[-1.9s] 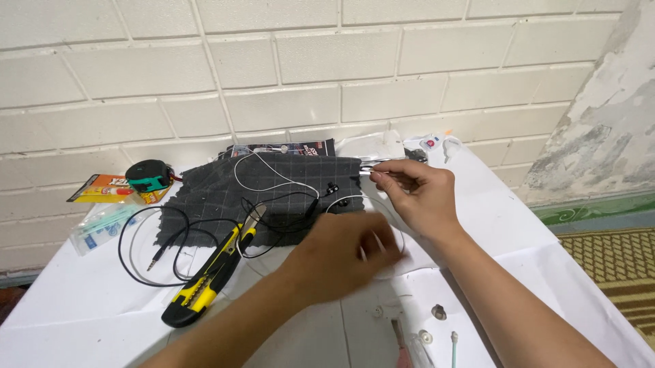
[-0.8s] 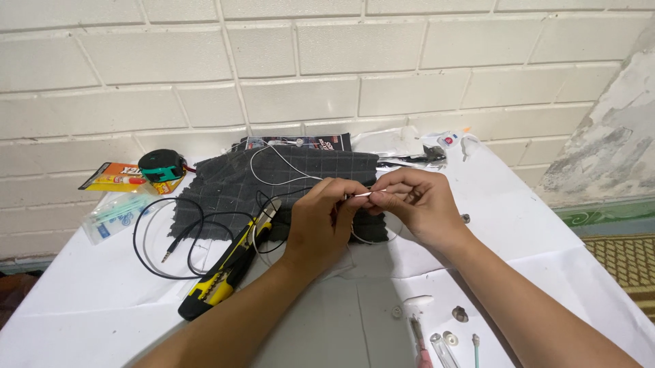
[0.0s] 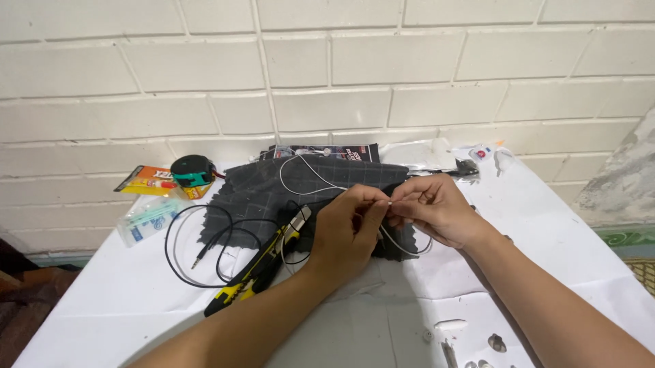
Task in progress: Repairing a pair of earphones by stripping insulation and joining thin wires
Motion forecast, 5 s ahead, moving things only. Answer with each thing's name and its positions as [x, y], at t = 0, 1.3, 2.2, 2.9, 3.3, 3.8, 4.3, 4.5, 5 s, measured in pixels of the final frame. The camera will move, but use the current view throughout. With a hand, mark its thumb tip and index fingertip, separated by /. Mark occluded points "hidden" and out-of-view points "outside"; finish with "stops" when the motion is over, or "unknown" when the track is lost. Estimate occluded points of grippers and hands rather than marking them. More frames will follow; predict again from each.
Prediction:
small white inline microphone housing: [390, 202] [452, 234] [477, 268] [465, 252] [466, 257] [465, 250] [469, 247] [467, 254] [464, 263]
left hand: [383, 202]/[388, 206] [434, 254]/[448, 242] [460, 282]/[471, 276] [453, 270]/[461, 254] [454, 282]/[466, 263] [454, 267]/[461, 256] [463, 266]/[471, 259] [476, 278]/[472, 266] [487, 292]/[463, 286]
right hand: [393, 207]/[391, 200] [456, 249]/[452, 233] [485, 279]/[466, 264] [485, 250]/[461, 241] [485, 255]/[463, 252] [477, 250]/[462, 245] [481, 249]/[464, 235] [476, 249]/[456, 241] [477, 255]/[454, 257]

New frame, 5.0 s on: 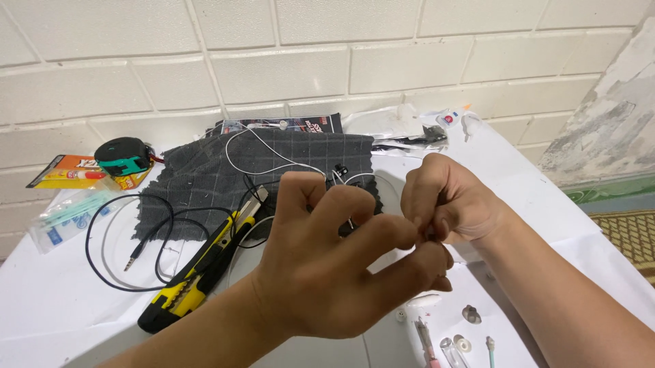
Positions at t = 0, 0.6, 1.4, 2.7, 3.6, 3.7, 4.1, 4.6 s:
small white inline microphone housing: [428, 234] [429, 233] [425, 233] [431, 239] [431, 216] [427, 200] [416, 170] [416, 168]
left hand: [454, 266]/[427, 261] [446, 267]/[439, 248] [429, 255]/[411, 258] [440, 276]/[424, 256] [385, 239]/[387, 224] [406, 258]/[405, 240] [402, 291]/[428, 289] [418, 305]/[426, 296]
right hand: [442, 224]/[418, 228] [445, 222]/[417, 221] [439, 229]/[412, 225] [444, 238]/[417, 231] [437, 211]/[428, 198] [439, 190]/[427, 178] [431, 169]/[420, 155] [429, 169]/[417, 149]

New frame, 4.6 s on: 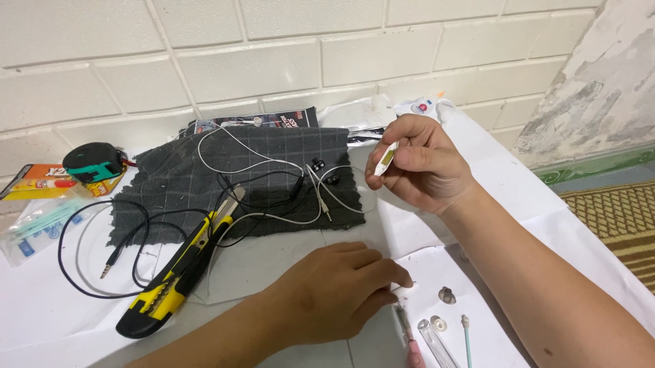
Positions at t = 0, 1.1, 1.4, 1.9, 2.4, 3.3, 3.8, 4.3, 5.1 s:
small white inline microphone housing: [386, 158] [419, 128] [423, 124] [418, 129] [424, 127] [422, 152] [425, 149] [430, 142] [420, 168]
white earphone cable: [301, 170] [301, 170] [301, 170] [319, 180] [299, 152] [286, 157] [309, 159] [317, 169] [366, 176]
left hand: [395, 292]/[402, 283] [211, 180]/[229, 185] [150, 164]/[170, 151] [299, 208]/[294, 205] outside [278, 92]/[250, 130] [307, 115]/[263, 169] [313, 129]/[303, 146] [339, 154]/[365, 162]
right hand: [399, 158]/[386, 140] [432, 130]/[425, 109] [435, 128]/[429, 106] [430, 134]/[422, 110] [433, 130]/[429, 105] [429, 152]/[423, 129] [432, 147]/[424, 129] [428, 147]/[428, 128] [420, 169]/[418, 150]

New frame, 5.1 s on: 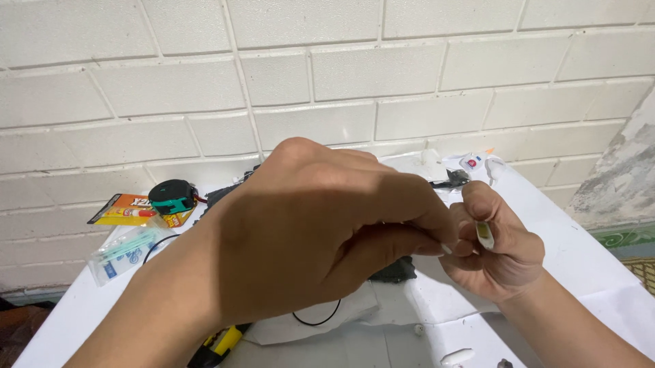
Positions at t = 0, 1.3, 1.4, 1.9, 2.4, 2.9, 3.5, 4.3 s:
small white inline microphone housing: [484, 234] [393, 229] [393, 231] [409, 245] [418, 265] [422, 291] [409, 311] [443, 208]
white earphone cable: [444, 247] [363, 218] [361, 216] [369, 216] [377, 230] [383, 247] [380, 260] [392, 239]
left hand: [429, 232]/[454, 242] [376, 240]/[353, 253] [371, 238]/[356, 252] [379, 235]/[380, 245] [395, 250]/[393, 253] [405, 270]/[403, 264] [390, 273]/[400, 279] [401, 208]/[424, 216]
right hand: [484, 234]/[482, 215] [399, 240]/[403, 222] [400, 242]/[403, 222] [392, 262]/[405, 232] [419, 231]/[410, 317] [429, 271]/[421, 324] [420, 312]/[418, 345] [453, 212]/[430, 214]

